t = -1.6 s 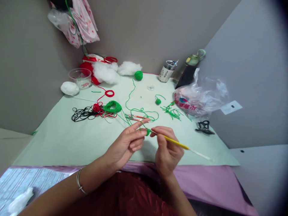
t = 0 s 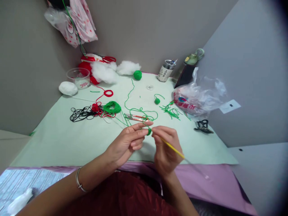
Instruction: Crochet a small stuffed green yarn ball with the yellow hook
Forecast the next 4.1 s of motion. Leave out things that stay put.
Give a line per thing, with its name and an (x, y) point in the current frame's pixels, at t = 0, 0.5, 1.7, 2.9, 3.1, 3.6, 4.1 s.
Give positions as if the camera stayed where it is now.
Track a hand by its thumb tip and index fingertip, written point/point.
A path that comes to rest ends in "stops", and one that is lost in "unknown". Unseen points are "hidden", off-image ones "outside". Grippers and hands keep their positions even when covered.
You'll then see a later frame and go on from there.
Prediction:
yellow crochet hook: (174, 149) (178, 137) (177, 137) (181, 148) (180, 148) (174, 150) (183, 141)
left hand: (150, 129)/(152, 124) (151, 131)/(152, 123) (151, 134)/(148, 117) (145, 134)/(148, 124) (145, 135)/(148, 125) (150, 133)/(148, 121) (148, 131)/(150, 119)
right hand: (156, 134)/(151, 130) (159, 131)/(155, 130) (162, 131)/(159, 131) (158, 140)/(152, 139) (157, 139)/(151, 139) (154, 136)/(148, 133) (165, 134)/(159, 133)

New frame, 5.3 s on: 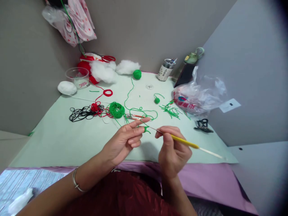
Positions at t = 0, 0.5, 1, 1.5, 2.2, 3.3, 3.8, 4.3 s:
yellow crochet hook: (184, 142) (177, 130) (184, 143) (181, 159) (180, 141) (183, 138) (185, 141) (185, 138)
left hand: (149, 129)/(152, 121) (152, 133)/(152, 120) (147, 134)/(149, 121) (147, 134)/(149, 123) (152, 134)/(152, 120) (149, 133)/(150, 122) (151, 131)/(151, 121) (149, 128)/(151, 122)
right hand: (162, 133)/(157, 131) (165, 128)/(159, 130) (164, 137)/(157, 136) (159, 144)/(150, 141) (161, 134)/(155, 135) (166, 133)/(158, 132) (165, 134)/(157, 133) (165, 131)/(159, 130)

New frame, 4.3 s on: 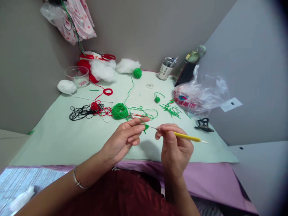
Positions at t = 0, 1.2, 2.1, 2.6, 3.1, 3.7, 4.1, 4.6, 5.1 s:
yellow crochet hook: (185, 137) (175, 141) (179, 132) (176, 128) (180, 131) (157, 161) (177, 144) (176, 138) (177, 135)
small green crochet piece: (146, 127) (149, 133) stops
left hand: (149, 127)/(151, 121) (153, 133)/(152, 121) (150, 132)/(151, 121) (151, 134)/(153, 122) (149, 133)/(151, 121) (150, 131)/(151, 121) (153, 132)/(152, 120) (152, 132)/(152, 121) (150, 132)/(150, 117)
right hand: (165, 130)/(159, 129) (155, 132)/(149, 132) (164, 129)/(156, 130) (166, 127)/(159, 131) (167, 129)/(159, 131) (150, 140)/(144, 135) (154, 134)/(149, 131) (157, 130)/(152, 130) (161, 130)/(154, 131)

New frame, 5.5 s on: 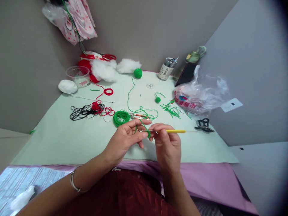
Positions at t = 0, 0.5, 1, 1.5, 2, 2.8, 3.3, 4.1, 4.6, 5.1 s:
yellow crochet hook: (175, 131) (181, 134) (172, 154) (155, 157) (167, 133) (21, 119) outside (128, 139) (179, 135) (186, 139)
small green crochet piece: (149, 134) (147, 134) (146, 132) (146, 129) (142, 133) outside outside (96, 133) (152, 134) (152, 136)
loose green yarn skein: (122, 119) (122, 119) (122, 119) (122, 119) (122, 119) (120, 103) (132, 88) stops
left hand: (152, 134)/(153, 122) (148, 132)/(151, 122) (148, 130)/(151, 121) (149, 128)/(151, 121) (145, 129)/(143, 129) outside outside (95, 127)/(100, 128) (158, 133)/(154, 117) (157, 134)/(155, 120)
right hand: (161, 128)/(155, 130) (167, 131)/(158, 131) (153, 138)/(148, 133) (147, 137)/(143, 132) (149, 132)/(145, 127) outside outside (107, 131)/(98, 125) (161, 131)/(157, 129) (167, 135)/(162, 134)

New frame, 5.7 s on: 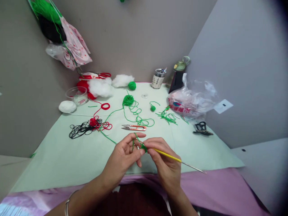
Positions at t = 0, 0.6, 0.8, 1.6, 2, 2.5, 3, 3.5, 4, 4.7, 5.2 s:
yellow crochet hook: (168, 156) (171, 145) (175, 155) (153, 177) (162, 151) (162, 148) (165, 143) (163, 167) (166, 154) (164, 142) (168, 156)
small green crochet piece: (144, 148) (141, 150) (140, 150) (136, 146) (142, 146) (141, 146) (137, 145) (136, 142) (137, 144) stops
left hand: (147, 148)/(146, 136) (142, 147)/(143, 138) (142, 147)/(142, 138) (135, 144)/(139, 135) (142, 143)/(143, 133) (142, 143)/(144, 134) (137, 141)/(141, 133) (137, 143)/(140, 135) (139, 145)/(138, 129) (137, 141)/(139, 132) (137, 145)/(137, 135)
right hand: (149, 149)/(144, 145) (158, 143)/(152, 148) (156, 149)/(148, 153) (142, 154)/(133, 149) (145, 144)/(138, 142) (148, 142)/(143, 142) (153, 142)/(146, 144) (146, 152)/(137, 151) (151, 148)/(143, 150) (153, 141)/(147, 145) (150, 149)/(143, 150)

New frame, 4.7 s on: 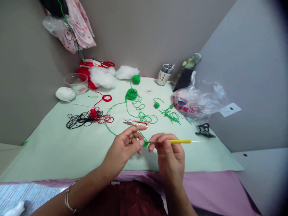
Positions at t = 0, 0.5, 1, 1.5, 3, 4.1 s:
yellow crochet hook: (179, 142) (183, 158) (183, 158) (184, 152) (182, 164) (158, 179)
left hand: (146, 138)/(147, 128) (145, 141)/(145, 131) (144, 141)/(145, 133) (145, 143)/(146, 135) (145, 140)/(147, 134) (149, 143)/(150, 131)
right hand: (164, 139)/(158, 143) (161, 148)/(154, 149) (161, 148)/(153, 149) (164, 145)/(158, 146) (159, 152)/(152, 152) (150, 152)/(143, 147)

